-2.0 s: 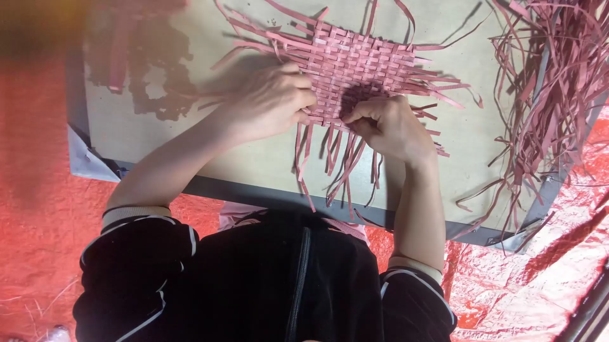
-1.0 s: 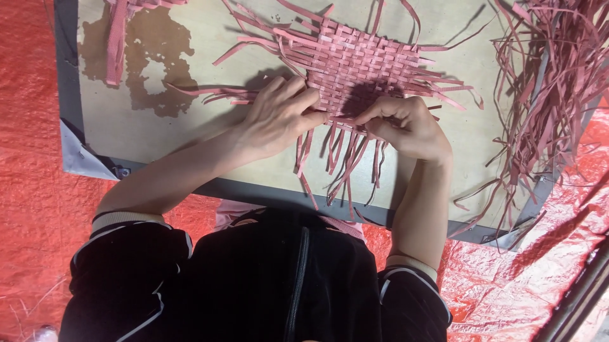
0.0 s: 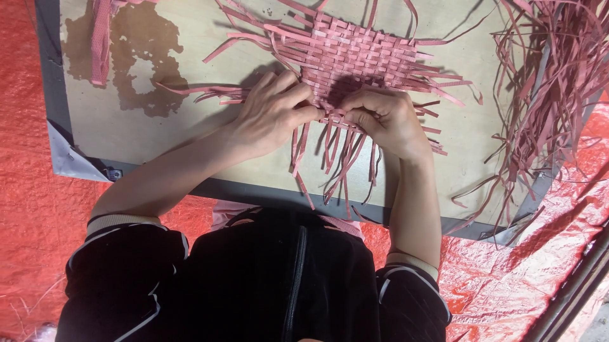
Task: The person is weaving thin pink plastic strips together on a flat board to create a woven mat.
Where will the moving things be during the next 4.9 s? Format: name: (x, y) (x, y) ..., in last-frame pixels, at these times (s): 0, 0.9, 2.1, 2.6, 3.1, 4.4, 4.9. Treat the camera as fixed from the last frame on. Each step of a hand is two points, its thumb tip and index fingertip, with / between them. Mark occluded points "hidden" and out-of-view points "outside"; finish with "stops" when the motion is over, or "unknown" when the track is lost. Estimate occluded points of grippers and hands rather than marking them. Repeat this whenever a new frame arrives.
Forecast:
left hand: (307, 107)/(310, 116) (299, 109)/(315, 108) (305, 106)/(306, 115) (306, 104)/(309, 115) (300, 102)/(324, 109) (309, 107)/(327, 117) (309, 107)/(321, 118)

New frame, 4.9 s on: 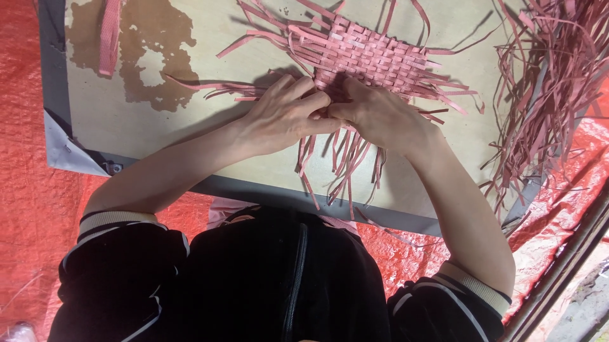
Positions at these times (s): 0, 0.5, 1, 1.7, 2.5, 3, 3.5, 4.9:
left hand: (318, 110)/(329, 121) (319, 111)/(333, 123) (319, 113)/(340, 125) (319, 114)/(337, 127) (304, 118)/(337, 127) (304, 117)/(340, 126) (312, 121)/(342, 124) (312, 104)/(317, 106)
right hand: (342, 120)/(338, 117) (337, 124)/(340, 120) (344, 124)/(336, 117) (362, 133)/(369, 127) (362, 132)/(373, 123) (366, 129)/(375, 128) (384, 133)/(390, 135) (351, 128)/(332, 119)

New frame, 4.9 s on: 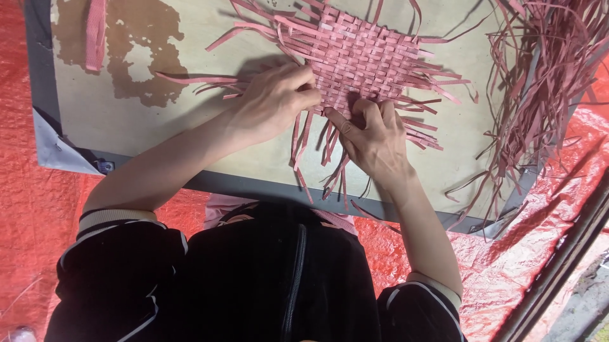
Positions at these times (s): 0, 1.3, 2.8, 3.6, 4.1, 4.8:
left hand: (306, 95)/(312, 97) (294, 93)/(301, 93) (289, 91)/(291, 91) (302, 91)/(305, 90) (320, 115)/(318, 116) (327, 115)/(328, 106)
right hand: (346, 118)/(326, 109) (356, 114)/(355, 104) (362, 118)/(356, 116) (346, 126)/(324, 106) (363, 124)/(330, 113) (368, 126)/(355, 109)

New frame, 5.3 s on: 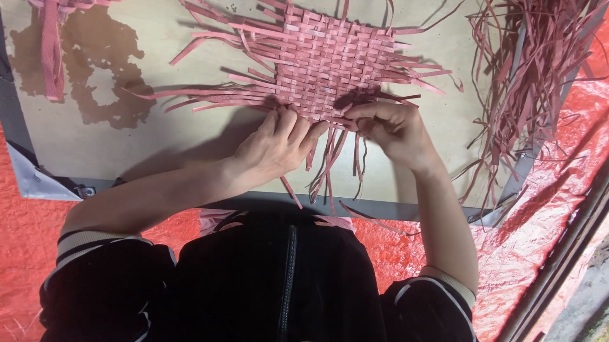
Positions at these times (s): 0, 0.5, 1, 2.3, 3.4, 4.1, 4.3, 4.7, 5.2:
left hand: (297, 134)/(331, 117) (298, 134)/(335, 118) (316, 133)/(332, 121) (310, 134)/(341, 130) (318, 138)/(331, 128) (322, 114)/(336, 116) (334, 120)/(335, 121) (333, 122)/(337, 122) (339, 123)/(339, 125)
right hand: (361, 124)/(346, 116) (359, 135)/(331, 124) (363, 126)/(364, 124) (342, 113)/(336, 118) (344, 108)/(335, 111) (336, 113)/(335, 105) (339, 128)/(352, 123) (333, 149)/(353, 155) (343, 149)/(348, 158)

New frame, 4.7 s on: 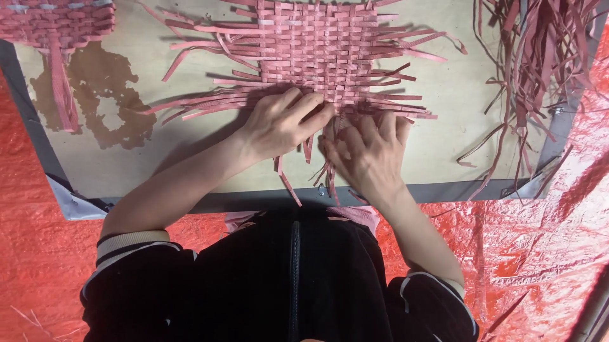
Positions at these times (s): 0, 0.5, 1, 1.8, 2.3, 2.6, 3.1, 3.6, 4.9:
right hand: (324, 136)/(347, 139) (338, 135)/(346, 144) (338, 136)/(341, 140) (337, 136)/(340, 140) (340, 130)/(341, 138) (344, 130)/(342, 138) (339, 131)/(341, 138) (331, 131)/(337, 138) (370, 128)/(369, 123)

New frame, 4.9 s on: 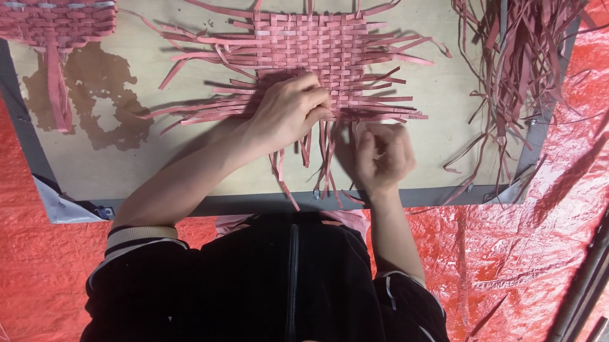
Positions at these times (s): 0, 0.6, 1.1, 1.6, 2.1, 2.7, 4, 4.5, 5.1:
pink woven mat with loose strip ends: (309, 66) (308, 65) (307, 62) (283, 100) (271, 89) stops
left hand: (329, 115)/(317, 113) (323, 109)/(320, 109) (234, 101)/(223, 83) (279, 216)/(285, 200) (268, 133)/(286, 125) (284, 42)/(301, 37) (307, 63)/(306, 40) (312, 62)/(308, 34) (311, 56)/(311, 39)
right hand: (368, 133)/(367, 129) (354, 107)/(352, 109) (364, 109)/(363, 110) (345, 67)/(350, 71) (325, 37)/(330, 42) (307, 127)/(316, 67) (326, 42)/(331, 49) (326, 45)/(328, 42) (331, 40)/(340, 47)

